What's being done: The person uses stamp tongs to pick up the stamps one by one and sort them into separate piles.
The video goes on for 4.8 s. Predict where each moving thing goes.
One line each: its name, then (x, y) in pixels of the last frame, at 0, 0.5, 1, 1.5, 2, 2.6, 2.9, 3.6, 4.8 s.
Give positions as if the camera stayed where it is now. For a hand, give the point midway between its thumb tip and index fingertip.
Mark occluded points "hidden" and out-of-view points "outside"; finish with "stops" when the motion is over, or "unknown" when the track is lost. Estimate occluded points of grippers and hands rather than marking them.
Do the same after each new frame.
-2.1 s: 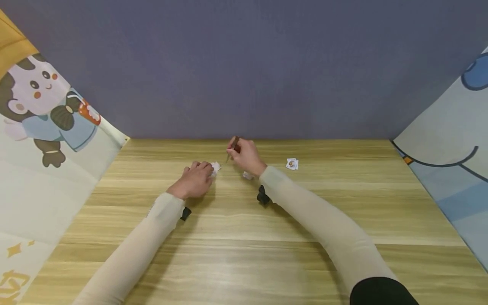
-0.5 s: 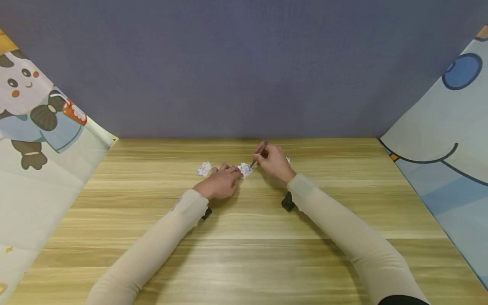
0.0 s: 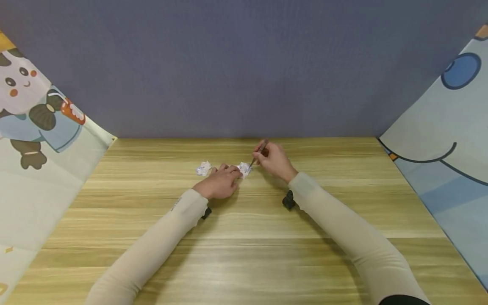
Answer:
metal stamp tongs: (258, 152) (257, 151) (257, 144) (253, 139) (239, 140) (222, 144) (220, 148) (225, 160) (225, 169)
pale purple stamp: (244, 169) (244, 168) (243, 160) (237, 156) (225, 154) (203, 168) stops
left hand: (243, 181) (242, 180) (235, 175) (225, 175) (214, 175) (203, 173) (205, 176) (209, 185) (209, 182)
right hand: (255, 154) (254, 151) (255, 143) (248, 139) (235, 140) (217, 144) (217, 148) (221, 166) (223, 174)

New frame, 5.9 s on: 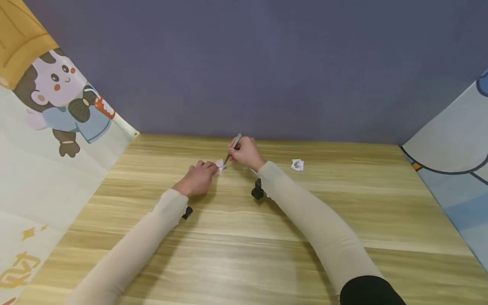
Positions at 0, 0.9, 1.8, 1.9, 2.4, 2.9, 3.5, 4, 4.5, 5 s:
metal stamp tongs: (233, 148) (244, 151) (269, 148) (271, 148) (267, 150) (280, 144) (308, 149) (305, 154) (295, 148) (272, 156)
white stamp with orange picture: hidden (255, 167) (255, 167) (255, 167) (257, 166) (266, 159) (292, 167) (292, 167) (287, 168) (287, 168)
left hand: (216, 170) (221, 172) (255, 180) (255, 180) (255, 180) (255, 180) (286, 179) (289, 181) (263, 179) (256, 182)
right hand: (229, 150) (242, 151) (266, 150) (267, 150) (264, 150) (277, 144) (304, 150) (303, 152) (288, 151) (271, 157)

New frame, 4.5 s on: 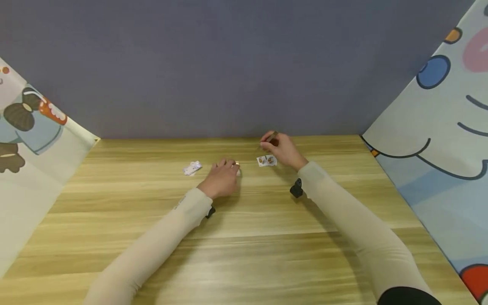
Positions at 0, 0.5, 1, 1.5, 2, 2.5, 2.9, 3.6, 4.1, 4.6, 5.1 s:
metal stamp tongs: (268, 141) (247, 150) (244, 150) (247, 147) (244, 149) (263, 139) (277, 142) (280, 143) (277, 140) (252, 147) (248, 149)
white stamp with brown picture: (234, 168) (234, 168) (234, 168) (234, 168) (235, 167) (250, 156) (264, 160) (266, 162) (262, 163) stops
left hand: (239, 174) (233, 179) (232, 183) (232, 182) (232, 183) (236, 181) (258, 175) (264, 176) (257, 178) (236, 184) (235, 185)
right hand: (263, 145) (246, 152) (242, 152) (244, 149) (243, 150) (261, 140) (275, 144) (277, 149) (272, 145) (251, 150) (245, 149)

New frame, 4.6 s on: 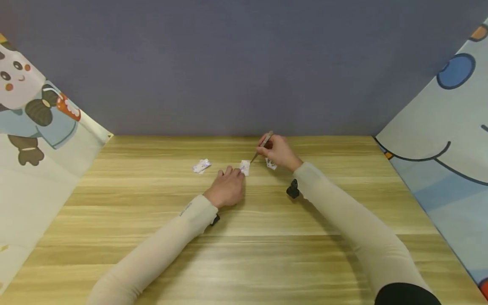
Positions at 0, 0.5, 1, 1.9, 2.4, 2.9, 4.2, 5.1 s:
metal stamp tongs: (262, 147) (257, 148) (261, 140) (226, 139) (217, 145) (219, 150) (251, 152) (223, 143)
pale pink stamp: (245, 166) (245, 165) (246, 157) (211, 158) (206, 161) (203, 165) stops
pale lilac stamp: hidden hidden (243, 171) (243, 171) (243, 171) (243, 171) (243, 171) (208, 166)
left hand: (244, 184) (243, 184) (244, 182) (204, 168) (206, 172) (207, 174) (240, 182) (204, 164)
right hand: (260, 150) (254, 148) (258, 141) (223, 139) (215, 146) (217, 151) (248, 153) (220, 144)

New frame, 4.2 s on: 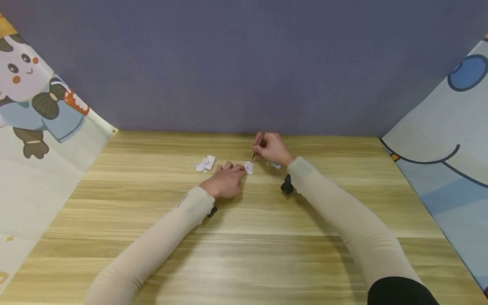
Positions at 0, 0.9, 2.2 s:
metal stamp tongs: (258, 147) (230, 137) (227, 146)
pale lilac stamp: (249, 169) (215, 161) (212, 161)
left hand: (246, 178) (210, 159) (210, 173)
right hand: (255, 148) (227, 139) (225, 142)

